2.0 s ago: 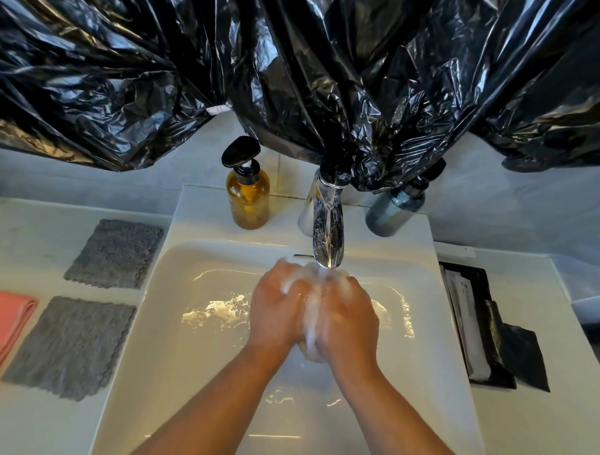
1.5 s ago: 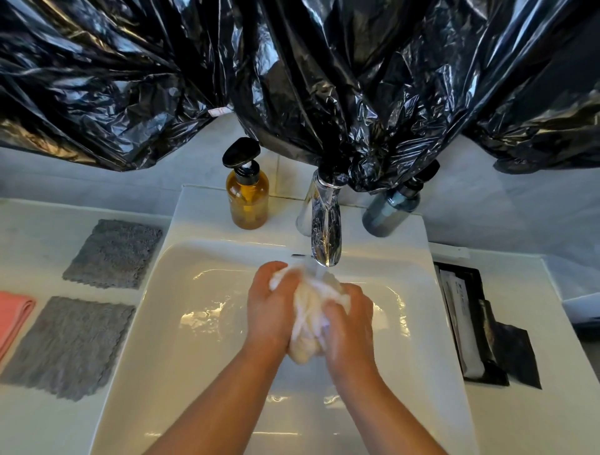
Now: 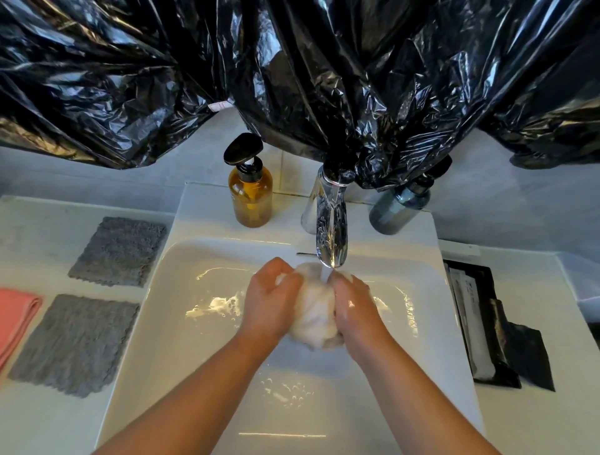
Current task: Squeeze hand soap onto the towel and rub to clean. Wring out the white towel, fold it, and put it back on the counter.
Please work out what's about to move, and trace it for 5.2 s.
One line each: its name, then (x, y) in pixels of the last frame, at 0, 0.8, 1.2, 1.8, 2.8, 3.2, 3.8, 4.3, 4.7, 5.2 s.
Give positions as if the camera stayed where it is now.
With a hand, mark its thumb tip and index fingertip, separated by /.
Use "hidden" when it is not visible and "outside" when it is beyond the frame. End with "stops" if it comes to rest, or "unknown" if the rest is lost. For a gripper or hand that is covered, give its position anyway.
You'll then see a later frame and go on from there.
white towel: (314, 308) (312, 302) (319, 313) (294, 325) hidden hidden hidden hidden hidden hidden
left hand: (297, 275)/(299, 283) (291, 266)/(289, 277) (293, 280)/(293, 288) (256, 285)/(266, 292) unknown
right hand: (330, 272)/(323, 286) (327, 267)/(318, 283) (325, 280)/(319, 287) (331, 243)/(320, 212) unknown

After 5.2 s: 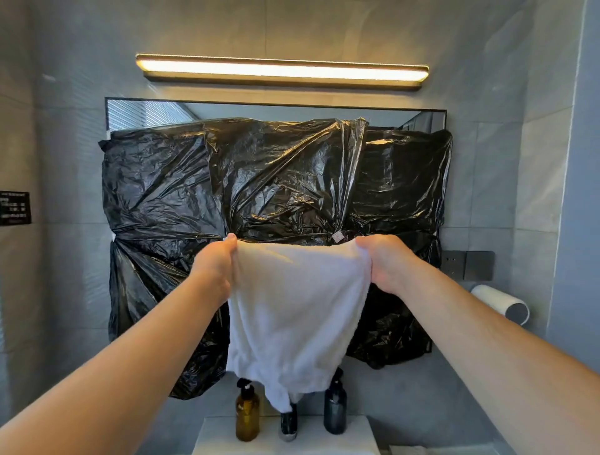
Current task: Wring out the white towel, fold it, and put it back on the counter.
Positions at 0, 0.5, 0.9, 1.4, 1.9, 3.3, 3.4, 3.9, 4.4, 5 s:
white towel: (294, 314) (300, 338) (296, 323) (301, 351) (295, 348) (302, 336) (290, 335) (298, 328) (286, 330) (291, 330)
left hand: (236, 232)/(242, 242) (225, 243)/(214, 241) (206, 239)/(216, 234) (211, 260)/(220, 261) (295, 251)/(297, 253) (325, 407)/(285, 320) (321, 385)/(279, 316) (297, 353)/(278, 286) (262, 345)/(287, 335) (271, 347)/(270, 320)
right hand: (354, 246)/(348, 246) (379, 233)/(376, 236) (373, 248)/(374, 239) (375, 259)/(373, 268) (304, 251)/(294, 263) (313, 314)/(306, 310) (304, 319)/(292, 312) (315, 297)/(302, 308) (312, 305)/(291, 317) (298, 294)/(284, 312)

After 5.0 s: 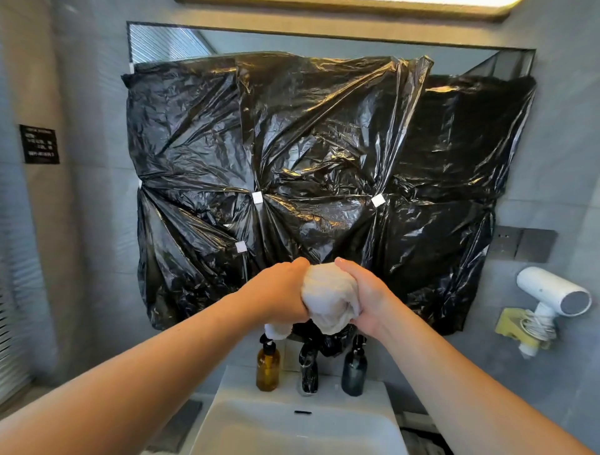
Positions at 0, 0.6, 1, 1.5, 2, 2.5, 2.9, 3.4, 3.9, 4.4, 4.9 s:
white towel: (324, 296) (308, 307) (310, 301) (317, 299) (306, 297) (311, 294) (328, 284) (314, 293) (314, 290) (316, 287) (315, 322)
left hand: (303, 312)/(303, 284) (293, 318)/(314, 322) (294, 309)/(317, 323) (299, 309)/(322, 312) (286, 305)/(308, 314) (297, 298)/(318, 309) (324, 325)/(313, 244) (287, 307)/(313, 289) (289, 306)/(310, 287) (292, 306)/(317, 283) (319, 315)/(336, 303)
right hand: (334, 259)/(318, 277) (325, 276)/(338, 289) (328, 273)/(330, 279) (333, 259)/(315, 280) (326, 271)/(331, 276) (329, 270)/(341, 280) (340, 265)/(328, 274) (332, 273)/(330, 278) (330, 271)/(332, 275) (329, 274)/(341, 285) (310, 272)/(315, 255)

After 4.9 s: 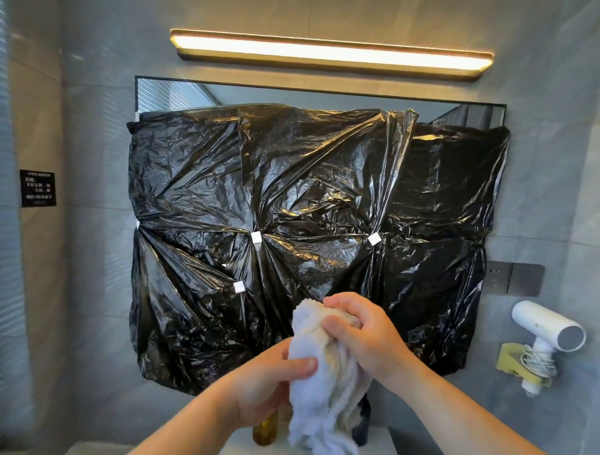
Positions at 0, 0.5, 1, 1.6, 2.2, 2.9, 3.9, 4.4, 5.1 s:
white towel: (325, 375) (296, 349) (295, 341) (327, 344) (322, 364) (363, 352) (362, 355) (330, 392) (342, 372)
left hand: (331, 370)/(344, 352) (298, 297)/(283, 316) (279, 235)/(295, 250) (326, 277)/(323, 253) (303, 255)/(302, 242) (352, 188)/(350, 173) (369, 374)/(372, 383) (328, 285)/(350, 296) (328, 291)/(339, 285)
right hand: (318, 321)/(320, 301) (329, 290)/(322, 297) (300, 303)/(299, 255) (333, 250)/(295, 265) (360, 262)/(354, 267) (355, 227)/(354, 251) (361, 239)/(359, 236) (353, 318)/(350, 341) (393, 309)/(384, 321)

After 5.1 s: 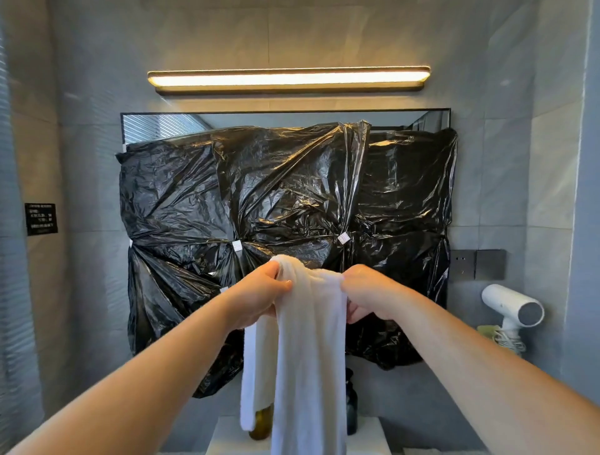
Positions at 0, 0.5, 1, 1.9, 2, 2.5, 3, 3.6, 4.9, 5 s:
white towel: (302, 352) (295, 360) (292, 332) (290, 347) (296, 349) (287, 338) (296, 345) (300, 350) (287, 361) (287, 361)
left hand: (288, 284)/(298, 278) (219, 274)/(220, 274) (206, 248)/(205, 244) (220, 268)/(221, 269) (210, 278)/(212, 275) (230, 240)/(234, 250) (278, 247)/(294, 245) (285, 296)/(288, 296) (281, 286)/(252, 280) (276, 283)/(251, 283)
right hand: (345, 295)/(339, 306) (368, 262)/(366, 261) (369, 247)/(361, 240) (362, 271)/(370, 275) (362, 264)/(379, 271) (346, 238)/(343, 249) (288, 245)/(280, 247) (319, 267)/(322, 263) (336, 281)/(335, 290) (339, 278)/(338, 285)

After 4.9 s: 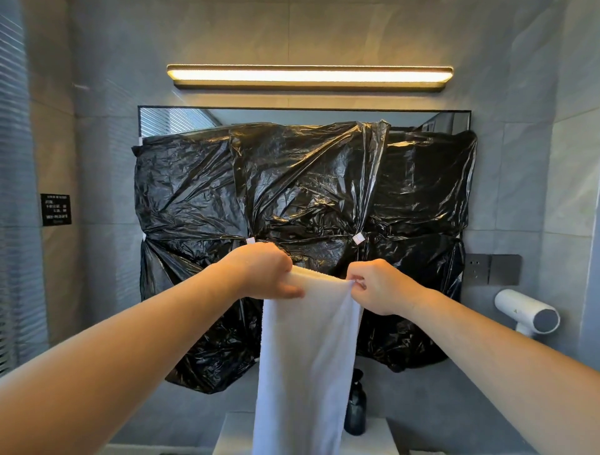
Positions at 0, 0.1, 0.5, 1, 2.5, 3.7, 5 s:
white towel: (307, 361) (308, 361) (315, 345) (316, 366) (357, 369) outside outside
left hand: (303, 286)/(274, 278) (297, 282)/(272, 281) (296, 262)/(288, 257) (288, 258)/(289, 250) (318, 337)/(316, 296) (156, 437)/(162, 439) outside
right hand: (356, 282)/(356, 291) (360, 279)/(359, 287) (361, 263)/(359, 275) (316, 333)/(311, 324) (367, 308)/(379, 299) (223, 450)/(223, 445) outside

